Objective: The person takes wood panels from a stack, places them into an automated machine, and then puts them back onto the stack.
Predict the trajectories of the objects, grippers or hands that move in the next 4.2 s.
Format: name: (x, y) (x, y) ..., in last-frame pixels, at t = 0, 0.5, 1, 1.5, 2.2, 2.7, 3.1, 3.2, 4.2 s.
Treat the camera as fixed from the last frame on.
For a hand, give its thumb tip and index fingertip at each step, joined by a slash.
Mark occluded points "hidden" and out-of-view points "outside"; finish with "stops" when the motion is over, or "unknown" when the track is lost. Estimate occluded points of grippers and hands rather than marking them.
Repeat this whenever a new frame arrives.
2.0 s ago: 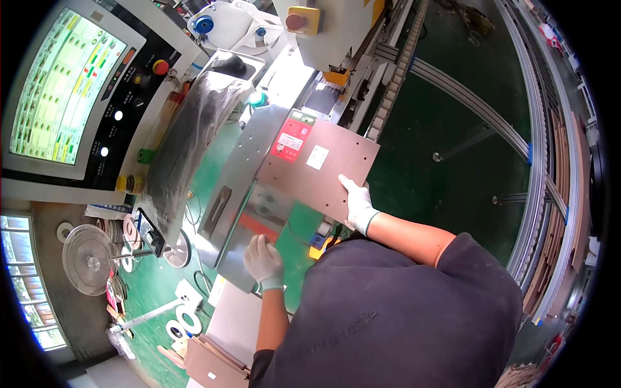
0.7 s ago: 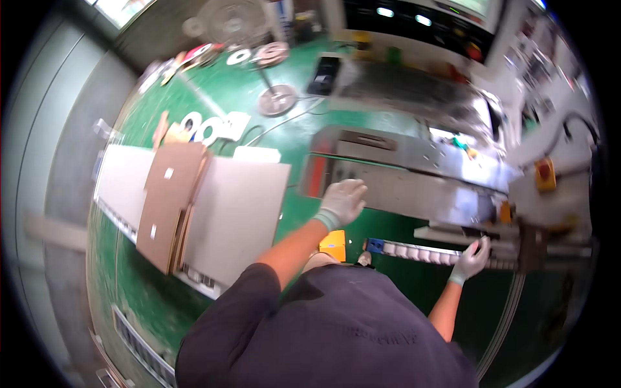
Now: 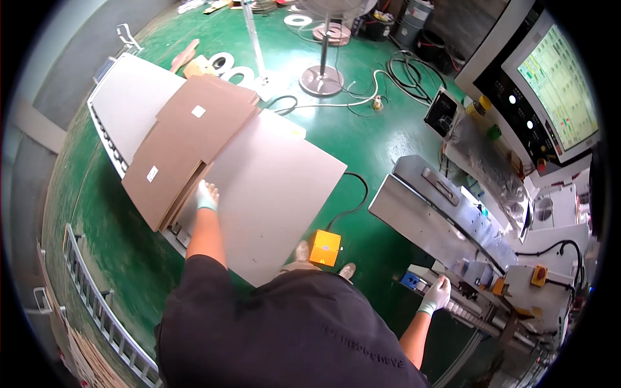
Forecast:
long brown panel with white label: (201, 114) (203, 118) (230, 133) (288, 180) (413, 244) (447, 260) (482, 285) (488, 289) (513, 314)
left hand: (201, 179)/(208, 181) (219, 159)/(223, 159) (252, 179)/(263, 181) (286, 226)/(301, 219) (311, 214)/(316, 219) (352, 227)/(356, 229) (414, 244)/(406, 244) (424, 249)/(414, 253) (404, 277)/(410, 268)
right hand: (442, 275)/(441, 276) (419, 263)/(419, 266) (392, 250)/(392, 247) (335, 228)/(332, 216) (437, 264)/(438, 265) (418, 287)/(435, 274) (455, 298)/(463, 291) (460, 301)/(467, 295) (476, 306)/(477, 305)

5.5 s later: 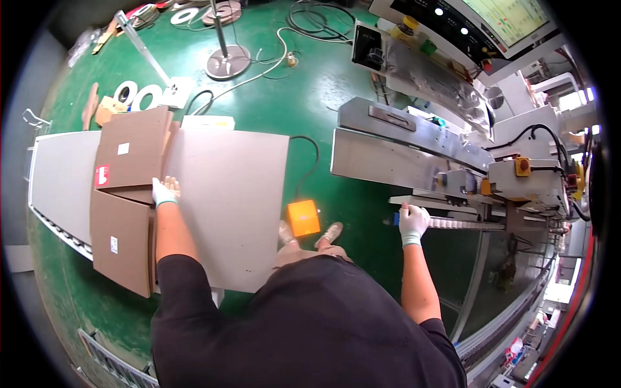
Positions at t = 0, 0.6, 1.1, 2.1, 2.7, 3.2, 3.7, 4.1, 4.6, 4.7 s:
brown panel with red and white labels: (131, 148) (157, 162) (230, 183) (445, 216) (464, 195) (480, 198) (494, 205) (506, 217) stops
left hand: (149, 180)/(160, 179) (182, 188)/(189, 184) (219, 239)/(222, 222) (355, 176)/(355, 170) (343, 160)/(344, 152) (340, 162)/(341, 151) (340, 160)/(341, 148) (346, 166)/(344, 156) (191, 231)/(194, 233) (179, 241)/(183, 244)
right hand: (404, 202)/(405, 210) (405, 201)/(408, 207) (395, 194)/(385, 205) (405, 246)/(390, 236) (416, 217)/(396, 218) (457, 223)/(445, 215) (476, 229)/(472, 223) (443, 213)/(446, 215) (432, 202)/(433, 203) (430, 201)/(430, 203)

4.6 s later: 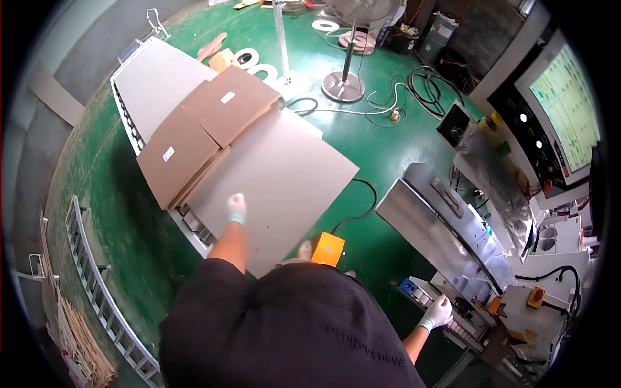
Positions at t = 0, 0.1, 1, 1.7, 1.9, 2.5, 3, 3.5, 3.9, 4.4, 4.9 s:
square brown panel with white label: (174, 155) (174, 155) (186, 182) (349, 200) (415, 243) (440, 317) (469, 300) (480, 315) (483, 327) (491, 344) (491, 344)
left hand: (239, 192)/(239, 196) (223, 193)/(224, 197) (191, 211)/(198, 206) (275, 188)/(285, 183) (354, 206)/(361, 202) (391, 244)/(392, 241) (385, 195)/(385, 191) (378, 186)/(381, 183) (374, 184)/(374, 178) (369, 199)/(374, 192) (217, 191)/(220, 192)
right hand: (443, 295)/(443, 298) (442, 294)/(441, 297) (434, 281)/(434, 283) (381, 246)/(377, 242) (402, 293)/(393, 292) (377, 335)/(372, 326) (403, 306)/(394, 297) (433, 333)/(431, 326) (453, 353)/(451, 345) (440, 291)/(444, 287) (427, 275)/(428, 277)

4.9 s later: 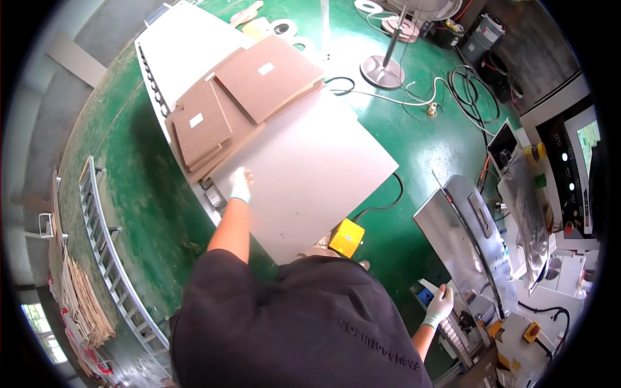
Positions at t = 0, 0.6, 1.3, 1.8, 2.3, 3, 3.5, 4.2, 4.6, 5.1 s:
notched brown panel with holes: (199, 121) (200, 126) (271, 157) (446, 293) (466, 317) (478, 335) (485, 351) hidden hidden hidden
left hand: (243, 167)/(246, 168) (225, 146)/(232, 149) (255, 205)/(260, 197) (413, 258)/(419, 249) (447, 247)/(450, 245) (442, 248)/(450, 242) (447, 249)/(454, 241) (270, 185)/(269, 182) (191, 170)/(184, 177) (195, 165)/(193, 176)
right hand: (444, 285)/(444, 286) (439, 285)/(439, 287) (438, 267)/(433, 265) (422, 325)/(416, 316) (426, 327)/(423, 320) (452, 356)/(447, 350) (462, 354)/(461, 351) (436, 285)/(435, 286) (443, 287)/(441, 290) (435, 284)/(435, 285)

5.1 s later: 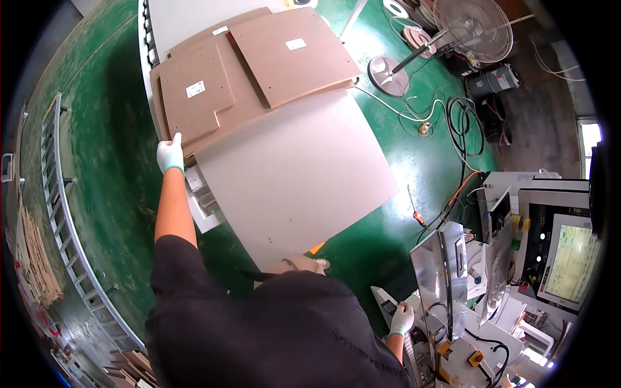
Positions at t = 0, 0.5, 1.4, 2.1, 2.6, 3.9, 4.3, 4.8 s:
notched brown panel with holes: (195, 92) (190, 121) (440, 310) (428, 347) (435, 349) (443, 380) hidden hidden
left hand: (179, 133)/(173, 144) (204, 154)/(204, 156) (409, 258)/(411, 250) (418, 293)/(427, 289) (415, 296)/(427, 291) (387, 285)/(408, 279) (256, 182)/(240, 174) (259, 117)/(256, 119)
right hand: (402, 304)/(401, 305) (403, 301)/(402, 303) (405, 324)/(407, 315) (393, 342)/(392, 336) (402, 355)/(398, 351) (407, 314)/(403, 317) (404, 301)/(399, 308) (402, 298)/(399, 304)

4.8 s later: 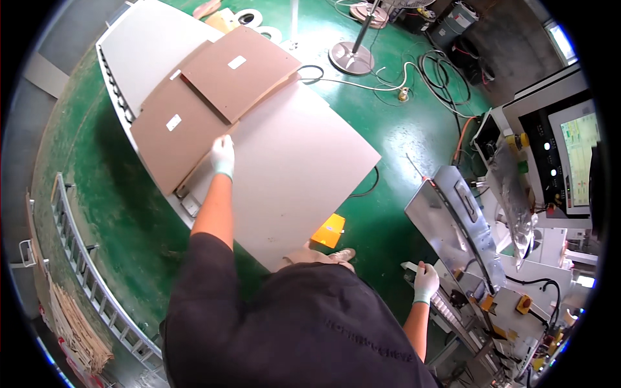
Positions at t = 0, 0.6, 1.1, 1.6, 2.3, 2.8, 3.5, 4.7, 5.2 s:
square brown panel with corner holes: (238, 69) (258, 68) (267, 107) (304, 136) (440, 256) (444, 307) (467, 307) (486, 345) (486, 345)
left hand: (234, 135)/(233, 137) (264, 113)/(264, 121) (276, 161)/(280, 160) (287, 188)/(296, 179) (365, 217)/(375, 231) (418, 235)/(421, 249) (411, 228)/(434, 214) (412, 224)/(434, 209) (384, 236)/(400, 218)
right hand: (422, 265)/(422, 273) (423, 268)/(423, 271) (423, 267)/(423, 270) (389, 233)/(387, 220) (420, 292)/(413, 287) (392, 332)/(388, 322) (422, 327)/(418, 321) (453, 310)/(452, 308) (429, 280)/(428, 285)

